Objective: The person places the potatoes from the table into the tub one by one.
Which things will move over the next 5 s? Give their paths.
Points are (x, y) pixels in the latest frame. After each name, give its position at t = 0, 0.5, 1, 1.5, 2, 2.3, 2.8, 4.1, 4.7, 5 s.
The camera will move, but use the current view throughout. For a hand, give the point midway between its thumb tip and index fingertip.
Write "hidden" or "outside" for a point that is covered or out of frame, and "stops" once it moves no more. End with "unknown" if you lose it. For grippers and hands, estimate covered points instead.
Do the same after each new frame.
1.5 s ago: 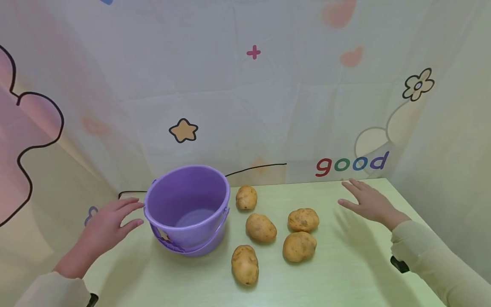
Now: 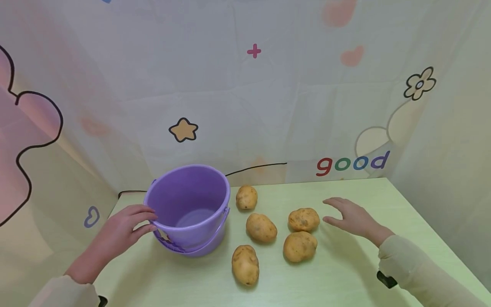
yellow-brown potato: (300, 246) (300, 246) (300, 246) (300, 246) (300, 246) (300, 246) (300, 247) (299, 244) (296, 239) (294, 236)
right hand: (321, 207) (312, 215) (307, 220) (305, 223) (304, 229) (302, 231) (301, 232) (301, 230) (299, 226) (296, 224)

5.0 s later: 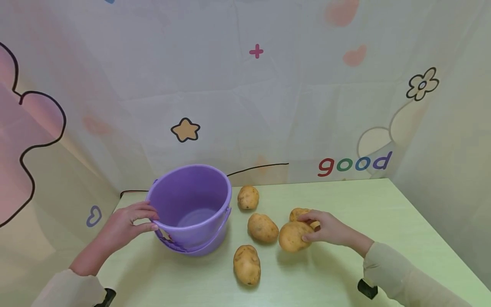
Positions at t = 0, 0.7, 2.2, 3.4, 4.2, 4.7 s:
yellow-brown potato: (295, 236) (292, 226) (270, 206) (243, 191) (223, 190) (212, 192)
right hand: (298, 224) (294, 214) (275, 194) (250, 181) (231, 180) (220, 182)

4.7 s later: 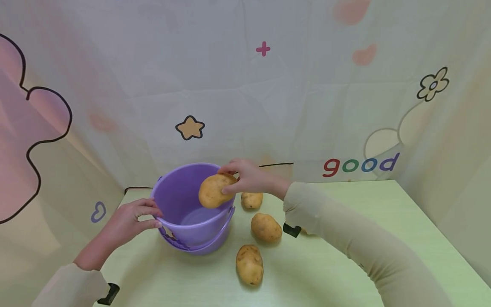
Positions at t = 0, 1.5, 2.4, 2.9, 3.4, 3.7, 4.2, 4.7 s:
yellow-brown potato: (216, 191) (202, 204) (210, 207) (190, 218) stops
right hand: (225, 181) (210, 193) (210, 198) (214, 196) (220, 194) (226, 189) (234, 186) (243, 184)

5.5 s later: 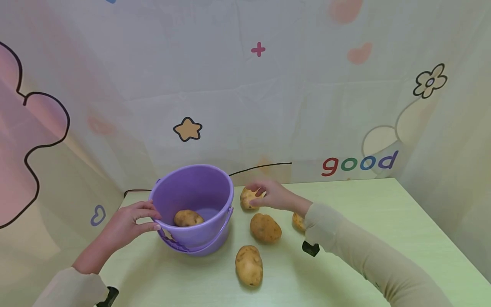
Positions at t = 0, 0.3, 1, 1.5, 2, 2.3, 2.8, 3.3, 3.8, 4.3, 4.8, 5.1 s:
right hand: (250, 193) (253, 197) (260, 207) (264, 211) (267, 217) (267, 218) (267, 220) (268, 220) (271, 217) (272, 217) (273, 221) (274, 221)

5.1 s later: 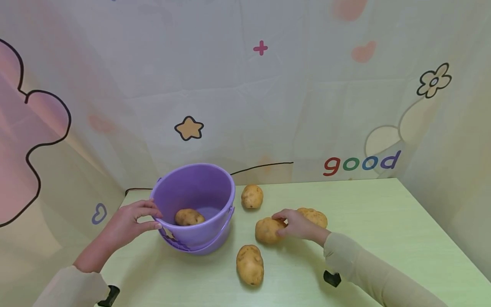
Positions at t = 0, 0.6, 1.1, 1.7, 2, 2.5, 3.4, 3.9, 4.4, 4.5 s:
yellow-brown potato: (270, 230) (271, 228) (271, 222) (269, 213) (269, 210) (268, 203) (259, 186) (251, 180) (237, 181) (234, 182)
right hand: (275, 221) (274, 220) (274, 215) (273, 207) (273, 203) (271, 197) (264, 182) (256, 175) (244, 176) (242, 176)

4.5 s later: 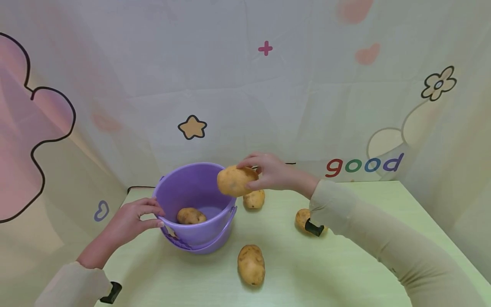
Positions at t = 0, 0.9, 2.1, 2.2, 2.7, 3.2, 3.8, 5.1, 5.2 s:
yellow-brown potato: (237, 182) (215, 190) (202, 203) (201, 204) (199, 210) (194, 212) stops
right hand: (245, 176) (223, 184) (210, 196) (209, 197) (207, 202) (210, 204) (214, 205) (234, 200) (237, 199)

